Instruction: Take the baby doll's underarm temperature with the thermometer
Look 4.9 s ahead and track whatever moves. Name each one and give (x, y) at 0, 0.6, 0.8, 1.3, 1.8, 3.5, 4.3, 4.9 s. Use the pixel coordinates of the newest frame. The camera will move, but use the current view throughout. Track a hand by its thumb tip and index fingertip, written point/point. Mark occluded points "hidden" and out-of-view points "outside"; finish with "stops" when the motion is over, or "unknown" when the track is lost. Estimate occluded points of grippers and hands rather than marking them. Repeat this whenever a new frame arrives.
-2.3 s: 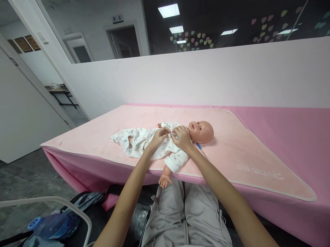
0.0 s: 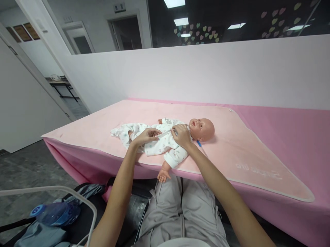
left hand: (160, 139)/(162, 134) (161, 139)/(162, 135) (161, 140)/(163, 135) (161, 134)/(160, 133) (159, 135)/(160, 135) (170, 113)/(171, 115) (178, 119)/(172, 124) (172, 119)/(166, 124)
right hand: (172, 130)/(172, 131) (172, 130)/(172, 131) (173, 130)/(172, 132) (173, 130)/(172, 132) (171, 131)/(172, 133) (178, 125)/(177, 125) (193, 135)/(188, 133) (207, 118)/(196, 123)

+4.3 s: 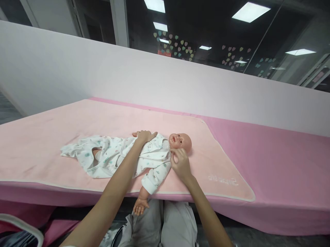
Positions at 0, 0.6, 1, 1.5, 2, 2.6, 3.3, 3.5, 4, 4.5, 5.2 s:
left hand: (157, 133)/(150, 137) (151, 133)/(143, 137) (151, 134)/(146, 138) (152, 134)/(146, 138) (151, 134)/(146, 137) (152, 134)/(146, 137) (148, 133)/(143, 132) (145, 129)/(142, 125) (155, 135)/(156, 135) (153, 133)/(153, 132) (158, 137)/(161, 133)
right hand: (174, 155)/(169, 152) (185, 134)/(176, 138) (189, 136)/(180, 138) (184, 134)/(182, 132) (190, 135)/(180, 137) (182, 138)/(181, 134) (187, 137)/(180, 136) (187, 137)/(180, 136) (197, 134)/(196, 133) (152, 135)/(152, 133) (178, 132)/(177, 130)

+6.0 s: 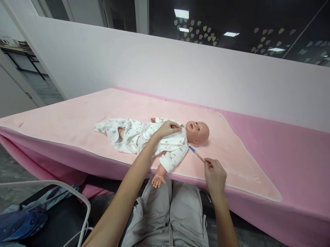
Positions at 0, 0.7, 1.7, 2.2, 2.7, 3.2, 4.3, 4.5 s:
left hand: (181, 130)/(181, 130) (180, 127)/(181, 126) (177, 132)/(180, 128) (177, 131)/(181, 127) (168, 140)/(171, 133) (168, 139)/(171, 135) (166, 139)/(171, 135) (165, 137)/(170, 135)
right hand: (209, 162)/(205, 160) (181, 131)/(177, 131) (182, 132)/(178, 130) (181, 133)/(177, 131) (170, 136)/(167, 132) (171, 136)/(169, 137) stops

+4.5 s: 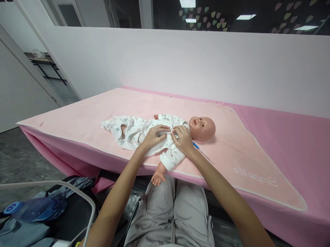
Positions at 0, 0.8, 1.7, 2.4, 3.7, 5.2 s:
left hand: (166, 134)/(172, 132) (167, 134)/(172, 132) (167, 134)/(171, 133) (165, 134)/(168, 135) (154, 137)/(157, 135) (153, 136)/(156, 136)
right hand: (172, 134)/(172, 135) (173, 133)/(171, 134) (173, 133)/(173, 135) (172, 133)/(172, 135) (159, 134)/(160, 135) (159, 133)/(159, 135)

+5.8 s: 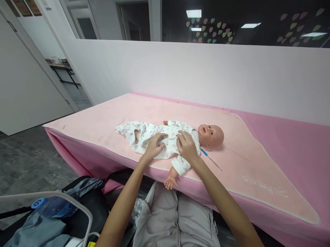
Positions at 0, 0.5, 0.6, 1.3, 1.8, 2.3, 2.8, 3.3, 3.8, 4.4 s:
thermometer with blue end: (210, 158) (212, 158) (215, 159) (217, 147) (248, 156) (204, 155) hidden hidden hidden hidden
left hand: (162, 144)/(168, 136) (161, 144)/(168, 138) (161, 144)/(168, 138) (162, 143)/(168, 139) (164, 140)/(168, 138) (192, 133)/(190, 134) (189, 135)/(188, 135) (190, 133)/(189, 134) (190, 134)/(188, 135) (181, 136)/(182, 138)
right hand: (179, 139)/(175, 137) (223, 166)/(221, 167) (227, 161)/(225, 162) (213, 140)/(206, 142) (224, 149)/(214, 165) (206, 158)/(202, 157) (193, 135)/(186, 130) (191, 136)/(187, 133) stops

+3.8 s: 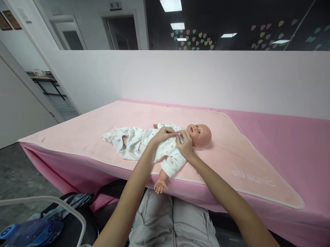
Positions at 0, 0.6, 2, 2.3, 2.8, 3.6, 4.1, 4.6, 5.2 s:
left hand: (178, 135)/(177, 136) (169, 137)/(171, 139) (167, 140)/(168, 139) (168, 139)/(169, 138) (168, 142)/(167, 136) (153, 143)/(154, 145) (157, 147)/(156, 148) (153, 145)/(152, 147) (175, 129)/(176, 131)
right hand: (180, 137)/(176, 134) (182, 137)/(178, 135) (182, 139)/(178, 141) (181, 140)/(178, 143) (183, 142)/(178, 141) (182, 141)/(177, 142) (182, 141)/(177, 142) (186, 145)/(181, 143) (206, 165)/(202, 163)

